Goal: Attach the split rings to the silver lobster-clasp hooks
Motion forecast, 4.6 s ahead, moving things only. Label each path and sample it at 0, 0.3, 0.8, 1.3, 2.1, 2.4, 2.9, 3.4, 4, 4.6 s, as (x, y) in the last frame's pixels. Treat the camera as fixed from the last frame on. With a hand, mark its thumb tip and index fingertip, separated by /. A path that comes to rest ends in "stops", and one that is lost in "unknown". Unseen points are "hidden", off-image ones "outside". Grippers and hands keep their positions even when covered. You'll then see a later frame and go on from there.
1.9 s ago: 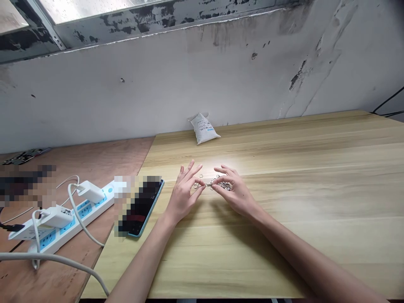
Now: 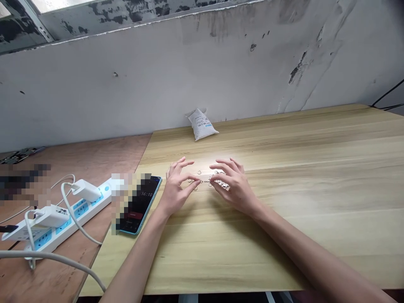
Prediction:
silver lobster-clasp hook: (202, 182) (205, 182) (203, 185) (208, 207) stops
silver lobster-clasp hook: hidden hidden hidden hidden hidden hidden (217, 179) (214, 178) (212, 182) (206, 183)
small metal split ring: (200, 181) (204, 181) (203, 181) (208, 204) stops
left hand: (199, 181)/(201, 183) (202, 180)/(204, 181) (201, 181)/(202, 184) (204, 189)/(206, 189) (209, 189)/(211, 190) (207, 188)/(208, 191) (206, 188)/(206, 191) (204, 187)/(206, 189) stops
right hand: (214, 181)/(210, 184) (212, 184)/(207, 188) (215, 182)/(213, 184) (217, 181)/(213, 181) (212, 180)/(212, 179) (216, 177)/(216, 181) (219, 177)/(218, 179) (216, 177)/(218, 183) (215, 179)/(217, 183) (208, 183)/(209, 184)

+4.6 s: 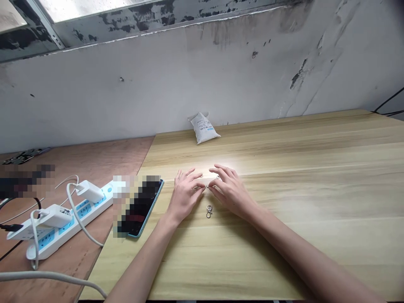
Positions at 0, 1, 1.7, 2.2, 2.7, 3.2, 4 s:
silver lobster-clasp hook: (208, 186) (208, 188) (208, 186) (211, 197) (209, 204) stops
silver lobster-clasp hook: hidden hidden hidden hidden hidden (224, 184) (214, 190)
small metal split ring: (206, 187) (207, 187) (206, 186) (205, 195) (204, 205) stops
left hand: (204, 188)/(206, 190) (207, 187)/(207, 187) (204, 186)/(204, 188) (199, 194)/(201, 188) (198, 189)/(199, 193) (202, 191)/(202, 194) (206, 191)/(207, 193)
right hand: (210, 186)/(211, 188) (208, 187)/(205, 188) (210, 187)/(207, 188) (211, 195)/(214, 198) (228, 182)/(226, 184) (231, 183)/(231, 189) (217, 191)/(220, 197)

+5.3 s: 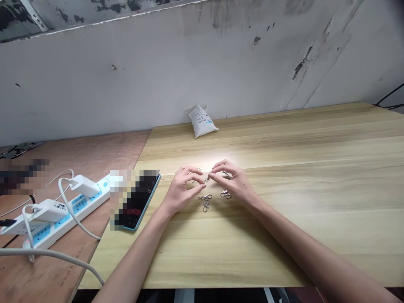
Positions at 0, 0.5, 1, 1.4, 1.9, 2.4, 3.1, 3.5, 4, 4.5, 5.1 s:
silver lobster-clasp hook: (206, 197) (206, 197) (206, 197) (206, 197) (206, 197) (206, 200) (195, 204) stops
silver lobster-clasp hook: (208, 178) (205, 179) (204, 178) (205, 182) (205, 188) (200, 191) (192, 194) stops
silver lobster-clasp hook: hidden hidden hidden hidden (225, 194) (224, 194) (220, 188) (219, 183) (213, 181) (207, 184) (209, 184)
small metal split ring: (206, 182) (203, 180) (202, 178) (201, 182) (200, 188) hidden hidden (187, 197) hidden hidden hidden
small metal split ring: hidden hidden hidden hidden hidden hidden hidden (194, 179) (202, 181) (205, 185) (206, 185)
left hand: (205, 184)/(205, 186) (204, 182)/(204, 183) (204, 181)/(203, 176) (202, 182)/(201, 184) (198, 188)/(198, 190) (212, 212)/(214, 196) (195, 184)/(198, 181) (194, 180)/(196, 183) (201, 184)/(202, 185) (206, 186)/(205, 187) (207, 188)/(209, 187)
right hand: (211, 174)/(210, 175) (206, 184)/(201, 182) (206, 181)/(201, 181) (208, 184)/(205, 186) (222, 184)/(222, 187) (229, 194)/(228, 196) (225, 186)/(226, 188) (224, 181)/(227, 188) (215, 184)/(214, 187) (210, 186)/(208, 190) (212, 188)/(209, 191)

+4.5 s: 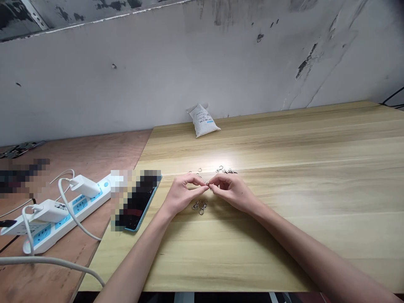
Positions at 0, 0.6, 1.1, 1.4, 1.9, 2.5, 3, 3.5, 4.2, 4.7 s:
silver lobster-clasp hook: (208, 184) (211, 185) (235, 198) stops
silver lobster-clasp hook: hidden hidden (220, 172) (218, 176) (214, 175) (212, 176) (214, 174) (213, 177) (211, 178) (197, 185)
small metal split ring: (206, 185) (208, 186) (207, 178) (209, 178) (209, 174) (209, 178) (211, 178) (212, 176) (207, 177) (199, 181)
left hand: (208, 187)/(206, 187) (208, 188)/(210, 187) (208, 182)/(208, 179) (210, 178)/(209, 179) (209, 177)/(210, 174) (207, 180)/(211, 180) (212, 179)/(211, 180) (213, 176)/(213, 176) (206, 176)/(208, 179) (198, 183)/(198, 187)
right hand: (211, 186)/(210, 190) (213, 189)/(211, 191) (222, 176)/(221, 178) (221, 178)/(219, 180) (216, 176)/(216, 178) (216, 176)/(215, 178) (218, 172)/(217, 175) (212, 180)/(208, 184) (215, 179)/(215, 189) (233, 191)/(240, 194)

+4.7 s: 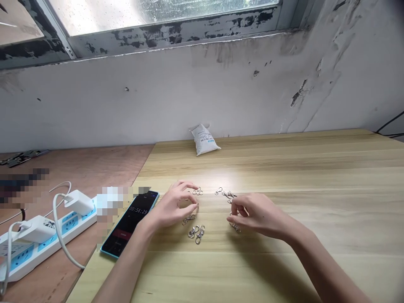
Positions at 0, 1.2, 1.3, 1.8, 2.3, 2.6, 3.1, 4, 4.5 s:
silver lobster-clasp hook: hidden (217, 205) (214, 202) (209, 203) (209, 207) (208, 209) (209, 205) stops
small metal split ring: hidden (199, 200) (201, 202) (205, 205) (204, 209) stops
right hand: (233, 216)/(240, 221) (222, 207)/(217, 210) (219, 205)/(215, 208) (212, 203)/(209, 205) (214, 204)/(212, 206) (215, 205)/(213, 209) (215, 201)/(213, 205) (217, 204)/(215, 207) (215, 204)/(212, 208)

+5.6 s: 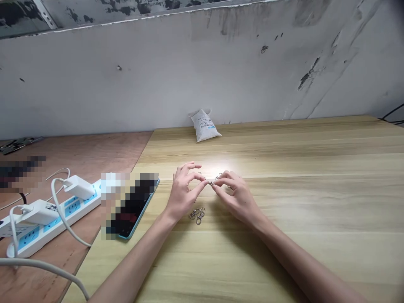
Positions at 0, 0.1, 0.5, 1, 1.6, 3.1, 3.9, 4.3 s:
silver lobster-clasp hook: (211, 183) (211, 182) (211, 181) (212, 188) (204, 206) (213, 215) (215, 220) (217, 222)
left hand: (206, 181)/(205, 184) (207, 181)/(204, 183) (207, 182)/(205, 183) (206, 187)/(203, 192) (190, 181)/(190, 177) (216, 217)/(214, 215) (211, 214)/(219, 218) (213, 213)/(215, 214)
right hand: (213, 184)/(211, 189) (214, 183)/(212, 188) (215, 183)/(212, 187) (215, 188)/(219, 196) (211, 201)/(208, 204) (221, 182)/(218, 187) stops

